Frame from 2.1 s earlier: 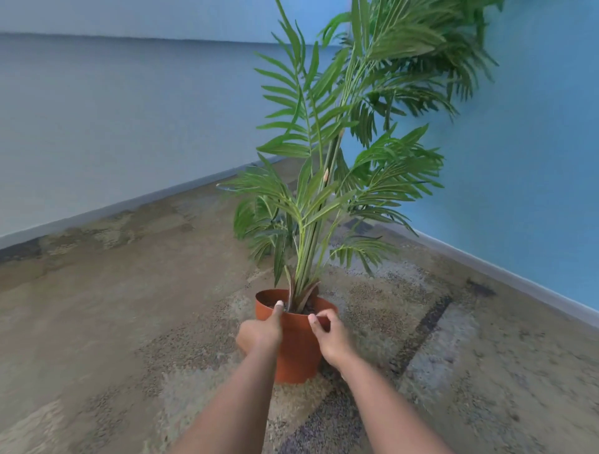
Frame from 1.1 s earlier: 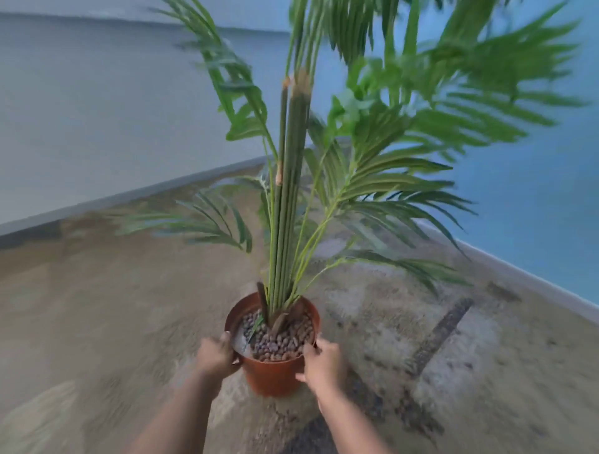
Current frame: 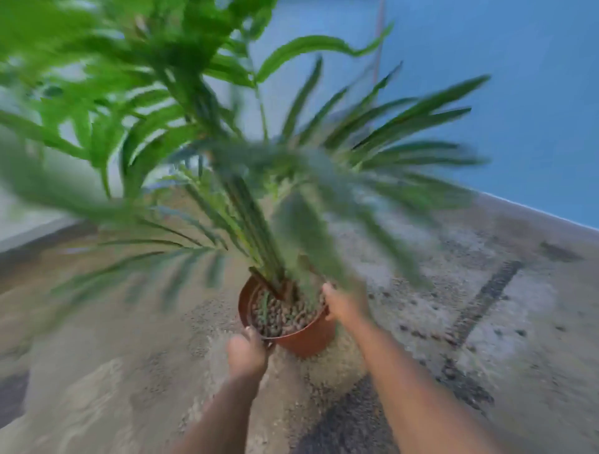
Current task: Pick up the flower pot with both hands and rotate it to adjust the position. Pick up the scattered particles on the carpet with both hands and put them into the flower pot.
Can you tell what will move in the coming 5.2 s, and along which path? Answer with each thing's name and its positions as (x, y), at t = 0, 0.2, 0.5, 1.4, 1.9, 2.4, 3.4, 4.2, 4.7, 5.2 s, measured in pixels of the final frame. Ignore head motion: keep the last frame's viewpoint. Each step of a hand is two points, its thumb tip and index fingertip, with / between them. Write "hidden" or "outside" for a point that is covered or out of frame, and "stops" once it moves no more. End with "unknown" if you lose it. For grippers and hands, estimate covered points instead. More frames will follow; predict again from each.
artificial palm in terracotta-colored pot: (288, 314) (297, 307) (297, 300) stops
right hand: (324, 284)/(325, 300) (343, 287)/(342, 302) (334, 301)/(328, 306) (340, 324)/(343, 319) outside outside outside (326, 299)/(331, 286) (464, 438)/(470, 416) (459, 453)/(453, 425)

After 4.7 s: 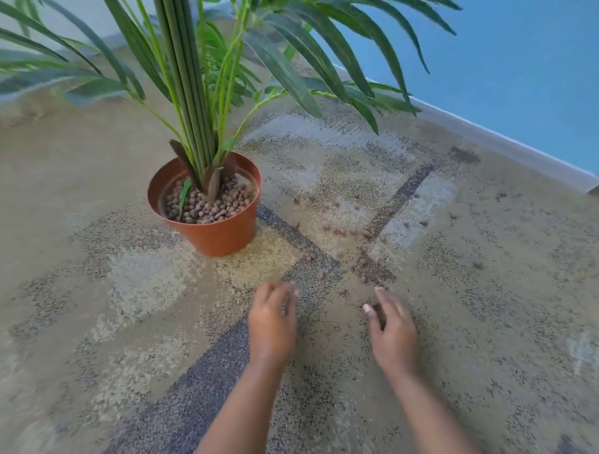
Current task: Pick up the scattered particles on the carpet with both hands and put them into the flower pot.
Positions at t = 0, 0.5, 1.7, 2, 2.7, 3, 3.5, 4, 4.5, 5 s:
left hand: (295, 294)/(293, 283) (316, 278)/(320, 268) (280, 259)/(279, 247) (181, 179)/(173, 166) (337, 215)/(337, 209) outside unknown
right hand: (371, 309)/(378, 292) (366, 321)/(363, 301) (356, 278)/(353, 271) (254, 199)/(252, 188) (395, 254)/(390, 238) outside outside outside (486, 257)/(479, 257) (478, 254)/(469, 252)

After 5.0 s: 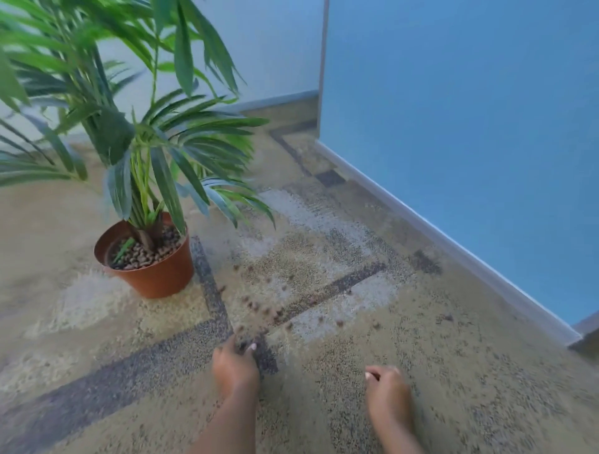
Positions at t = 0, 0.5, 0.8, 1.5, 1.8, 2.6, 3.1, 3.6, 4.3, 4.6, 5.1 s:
left hand: (250, 346)/(233, 335) (240, 354)/(250, 345) (246, 364)/(253, 343) (234, 334)/(234, 323) (236, 328)/(238, 328) (261, 333)/(261, 326) (253, 343)/(261, 336) (159, 253)/(157, 250) (238, 323)/(234, 325) (258, 319)/(239, 304) (225, 289)/(217, 274)
right hand: (372, 375)/(366, 369) (389, 338)/(387, 334) (453, 319)/(454, 310) (365, 322)/(365, 318) (365, 323)/(363, 328) (315, 319)/(313, 319) (308, 317)/(309, 321) (198, 275)/(196, 275) (299, 337)/(296, 329) (280, 333)/(291, 310) (279, 319)/(271, 309)

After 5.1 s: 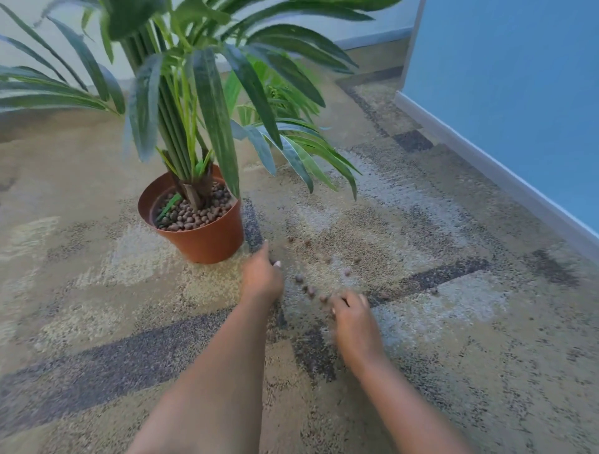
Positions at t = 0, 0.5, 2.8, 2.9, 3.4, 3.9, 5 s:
left hand: (278, 264)/(269, 246) (272, 279)/(268, 270) (277, 285)/(278, 271) (281, 287)/(283, 268) (316, 289)/(309, 272) (306, 297)/(306, 283) (275, 289)/(272, 282)
right hand: (341, 312)/(331, 298) (323, 241)/(321, 234) (326, 231)/(320, 224) (393, 265)/(394, 250) (392, 278)/(379, 262) (343, 261)/(339, 250) (437, 308)/(434, 297)

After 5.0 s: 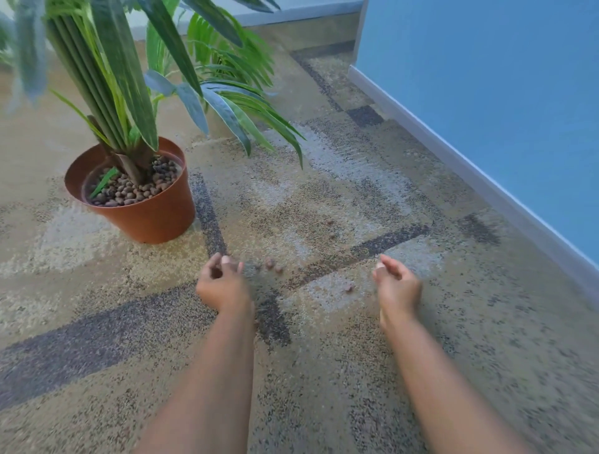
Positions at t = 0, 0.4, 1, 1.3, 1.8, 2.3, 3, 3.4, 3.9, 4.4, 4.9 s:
handful of brown clay pebbles: hidden hidden hidden hidden hidden hidden hidden (317, 293) (334, 328) (322, 331) (244, 234)
left hand: (229, 263)/(226, 257) (241, 249)/(240, 259) (286, 257)/(266, 254) (277, 260)/(267, 265) (280, 280)/(282, 272) (290, 277)/(283, 278) (279, 270)/(276, 279) (264, 267)/(273, 273) (296, 291)/(322, 298) (248, 289)/(283, 278) (160, 320)/(176, 311)
right hand: (382, 270)/(380, 261) (339, 243)/(343, 240) (324, 225)/(325, 226) (339, 244)/(340, 245) (341, 284)/(345, 284) (351, 254)/(351, 257) (328, 205)/(328, 209) (318, 285)/(313, 276) (347, 317)/(335, 300) (331, 313)/(314, 297) (247, 222)/(231, 213)

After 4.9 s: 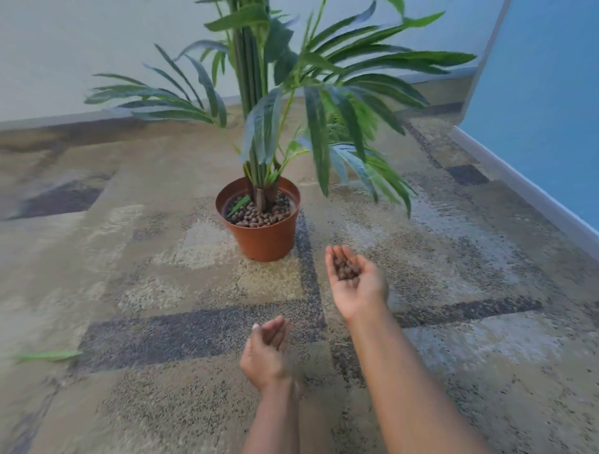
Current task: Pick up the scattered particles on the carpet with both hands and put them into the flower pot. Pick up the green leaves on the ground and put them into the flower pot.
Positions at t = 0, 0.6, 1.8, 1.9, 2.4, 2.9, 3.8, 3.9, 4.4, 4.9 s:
long loose green leaf: (49, 356) (49, 356) (49, 356) (49, 356) (49, 356) (104, 315) (179, 287) (185, 284) (225, 269) (225, 269)
left hand: (262, 328)/(276, 324) (209, 313)/(225, 303) (195, 307)/(215, 307) (146, 317)/(170, 318) (107, 354)/(87, 350) (144, 314)/(138, 329) (278, 206)/(274, 208) (282, 212)/(280, 213) (368, 286)/(378, 296) (263, 289)/(255, 291)
right hand: (351, 259)/(337, 249) (323, 175)/(307, 187) (348, 303)/(335, 306) (316, 302)/(305, 305) (265, 306)/(258, 308) (317, 308)/(312, 307) (363, 336)/(357, 330) (361, 338)/(356, 331) (434, 347)/(427, 337) (407, 350)/(402, 345)

